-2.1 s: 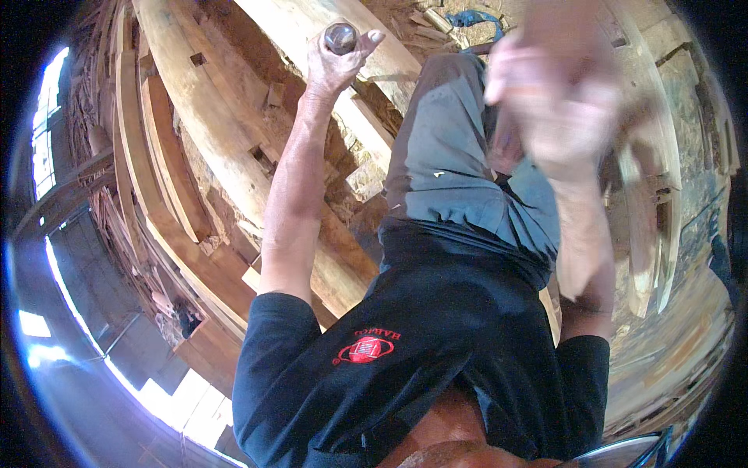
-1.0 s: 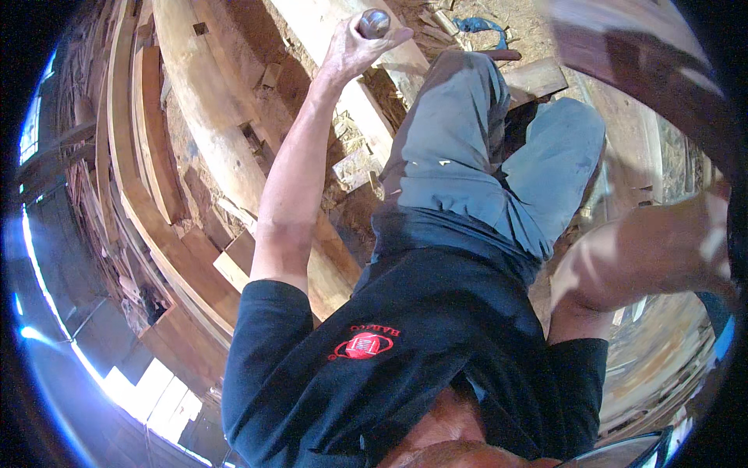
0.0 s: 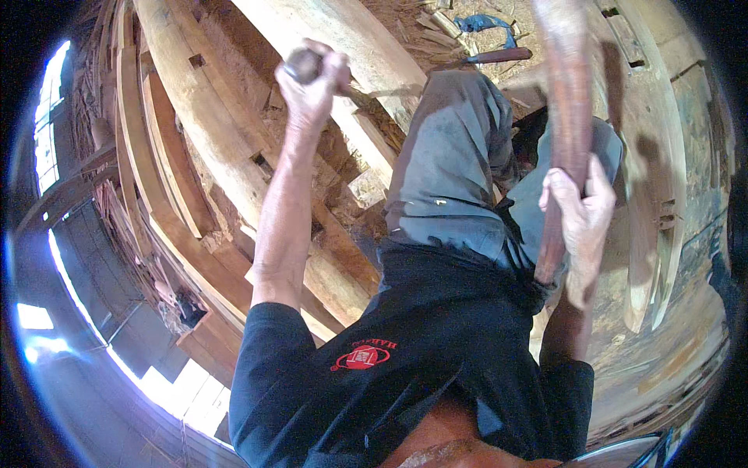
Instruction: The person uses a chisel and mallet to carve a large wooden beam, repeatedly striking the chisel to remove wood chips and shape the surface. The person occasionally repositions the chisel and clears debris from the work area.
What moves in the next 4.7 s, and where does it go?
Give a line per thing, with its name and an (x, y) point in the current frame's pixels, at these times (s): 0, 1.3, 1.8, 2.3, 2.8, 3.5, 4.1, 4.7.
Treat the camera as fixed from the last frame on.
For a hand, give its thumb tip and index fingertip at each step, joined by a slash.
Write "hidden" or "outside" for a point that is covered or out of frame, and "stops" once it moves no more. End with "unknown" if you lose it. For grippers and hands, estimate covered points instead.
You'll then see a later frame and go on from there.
long reddish wooden mallet club: (569, 123) (513, 96) (426, 77) (604, 146) (612, 134) (607, 127) (594, 145) (659, 190)
wide-blade chisel with wooden handle: (321, 75) (335, 62) (358, 57) (403, 71) (479, 20) stops
narrow-blade chisel with wooden handle: (493, 56) (493, 56) (493, 56) (493, 56) (493, 56) (504, 46) (297, 33) (336, 30)
left hand: (348, 59)/(342, 63) (375, 41)/(357, 47) (384, 56)/(369, 39) (395, 68)/(390, 58) (507, 34)/(503, 16) (497, 56)/(501, 40) (296, 21)/(320, 12) (343, 25)/(333, 13)
right hand: (552, 167)/(559, 163) (507, 147)/(526, 138) (455, 152)/(494, 132) (585, 204)/(589, 203) (604, 209)/(594, 201) (603, 212)/(594, 205) (585, 187)/(579, 190) (625, 242)/(618, 180)

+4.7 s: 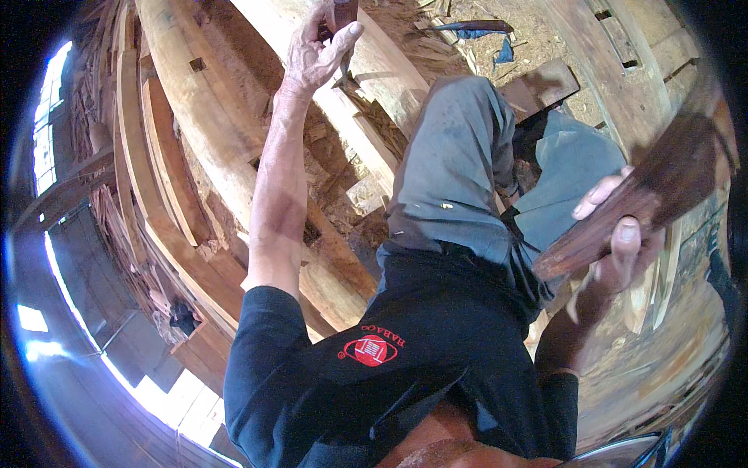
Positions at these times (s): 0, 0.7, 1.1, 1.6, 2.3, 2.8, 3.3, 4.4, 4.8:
long reddish wooden mallet club: (660, 175) (640, 131) (553, 66) (527, 66) (473, 70) (472, 68) (441, 59) (535, 119) (644, 135)
narrow-blade chisel with wooden handle: (344, 29) (329, 26) (322, 29) (323, 29) (341, 23) (350, 34) (350, 38) (308, 63) (309, 52)
left hand: (350, 25)/(341, 14) (359, 17)/(337, 18) (342, 29)/(312, 3) (352, 15)/(327, 10) (368, 20)/outside (371, 29)/(355, 27) (387, 41)/(365, 40) (337, 46)/(331, 45) (339, 35)/(318, 36)
right hand: (633, 225)/(620, 170) (621, 218)/(583, 110) (564, 156)/(523, 87) (509, 142)/(501, 83) (481, 114)/(502, 64) (477, 107)/(495, 72) (473, 105)/(502, 90) (526, 174)/(534, 174) (630, 159)/(616, 137)

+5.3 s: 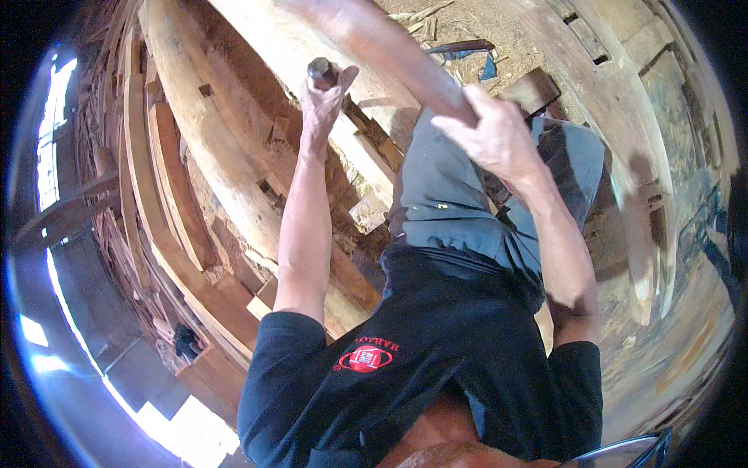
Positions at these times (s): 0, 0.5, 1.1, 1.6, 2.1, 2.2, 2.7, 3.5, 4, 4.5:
long reddish wooden mallet club: (403, 64) (364, 76) (553, 129) (611, 124) (622, 134) (578, 73) (519, 116) (579, 83) (450, 83) (372, 82)
narrow-blade chisel with wooden handle: (325, 77) (326, 81) (305, 65) (352, 55) (337, 74) (338, 74) (346, 88) (342, 66) (335, 88) (336, 85)
left hand: (355, 65)/(341, 70) (363, 77)/(349, 85) (320, 41)/(305, 36) (367, 53)/(353, 53) (367, 76)/(352, 79) (371, 74)/(356, 78) (382, 94)/(368, 97) (374, 67)/(355, 73) (366, 80)/(351, 86) (369, 79)/(353, 74)
right hand: (444, 114)/(466, 98) (438, 124)/(469, 103) (538, 170)/(543, 170) (603, 111)/(582, 79) (582, 115)/(579, 76) (562, 118)/(575, 77) (506, 135)/(515, 127) (538, 76)/(542, 76) (471, 127)/(492, 115) (439, 146)/(459, 111)

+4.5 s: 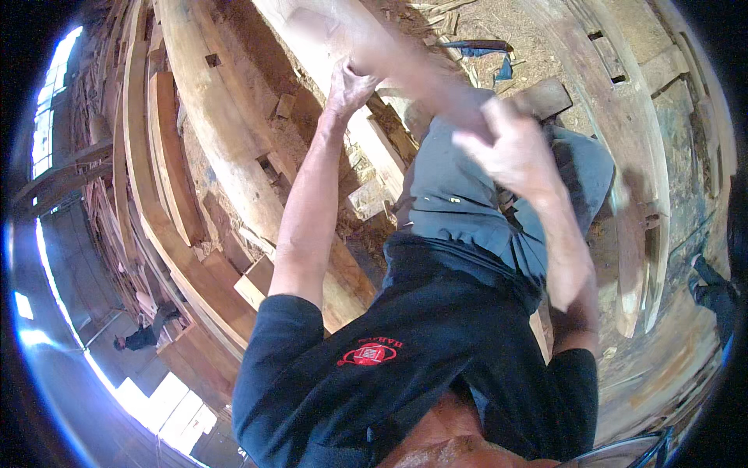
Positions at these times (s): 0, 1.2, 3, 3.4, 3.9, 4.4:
long reddish wooden mallet club: (403, 68) (444, 63) (510, 109) (537, 108) (531, 70) (587, 69)
narrow-blade chisel with wooden handle: (356, 68) (361, 51) (361, 81) (353, 40) (341, 45) (347, 48)
left hand: (391, 67)/(374, 60) (395, 46)/(375, 53) (390, 65)/(377, 65) (377, 31)/(362, 34) (371, 36)/(351, 34) (360, 43)/(342, 53)
right hand: (463, 140)/(485, 109) (476, 111)/(496, 99) (512, 187)/(521, 174) (529, 170)/(535, 155) (484, 115)/(493, 76) (535, 147)/(542, 85)

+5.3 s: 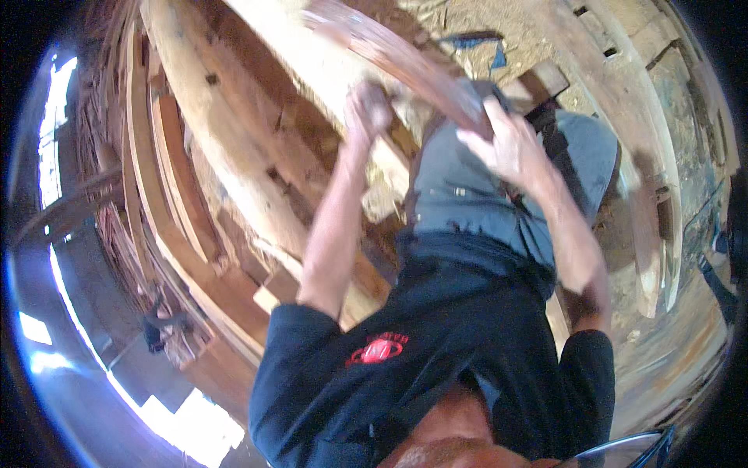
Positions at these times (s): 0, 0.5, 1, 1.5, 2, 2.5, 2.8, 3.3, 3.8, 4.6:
long reddish wooden mallet club: (409, 68) (586, 135) (582, 134) (678, 160) (511, 93) (605, 138) (594, 131) (597, 133) (602, 136) (596, 131)
narrow-blade chisel with wooden handle: (374, 110) (405, 127) (314, 113) (332, 71) (341, 119) (329, 154) (332, 138) (346, 159) (306, 118) (499, 53)
left hand: (390, 82)/(376, 84) (403, 101)/(399, 103) (282, 78)/(306, 91) (353, 50)/(345, 63) (362, 101)/(355, 110) (321, 136)/(336, 140) (326, 127)/(340, 130) (316, 159)/(344, 146) (295, 134)/(291, 120) (492, 58)/(504, 39)
right hand: (469, 128)/(489, 112) (574, 174)/(575, 179) (578, 166)/(575, 174) (622, 135)/(621, 114) (526, 154)/(540, 141) (594, 176)/(596, 182) (585, 173)/(589, 178) (592, 172)/(591, 180) (597, 178)/(591, 183) (592, 182)/(589, 185)

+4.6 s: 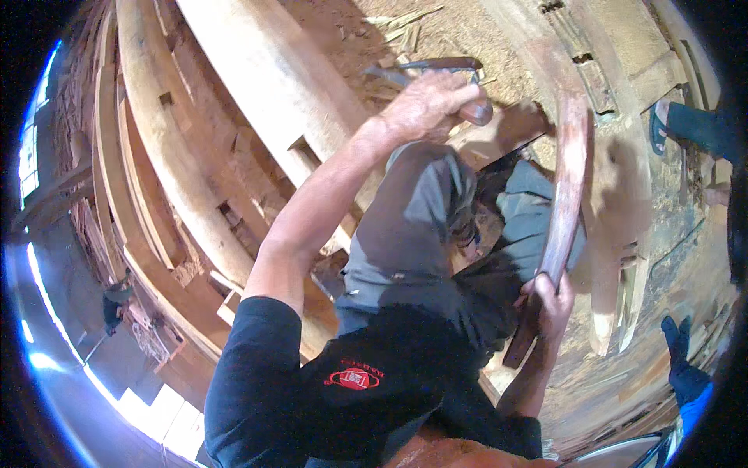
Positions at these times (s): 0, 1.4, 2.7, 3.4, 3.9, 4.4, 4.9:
long reddish wooden mallet club: (563, 216) (535, 222) (340, 228) (437, 310) (442, 242) (483, 264) (409, 228)
wide-blade chisel with wooden handle: (430, 64) (259, 150) (278, 163) (281, 160) (268, 143) (277, 128) (274, 134)
narrow-blade chisel with wooden handle: (470, 105) (430, 170) (430, 170) (430, 170) (430, 170) (430, 170) hidden
left hand: (458, 119)/(476, 99) (284, 128)/(274, 124) (316, 148)/(301, 139) (319, 149)/(303, 142) (291, 115)/(283, 118) (303, 109)/(291, 114) (304, 116)/(293, 120)
right hand: (542, 276)/(540, 272) (515, 269)/(518, 262) (394, 275)/(410, 227) (393, 310)/(442, 267) (425, 268)/(466, 214) (460, 288)/(525, 229) (407, 257)/(454, 188)

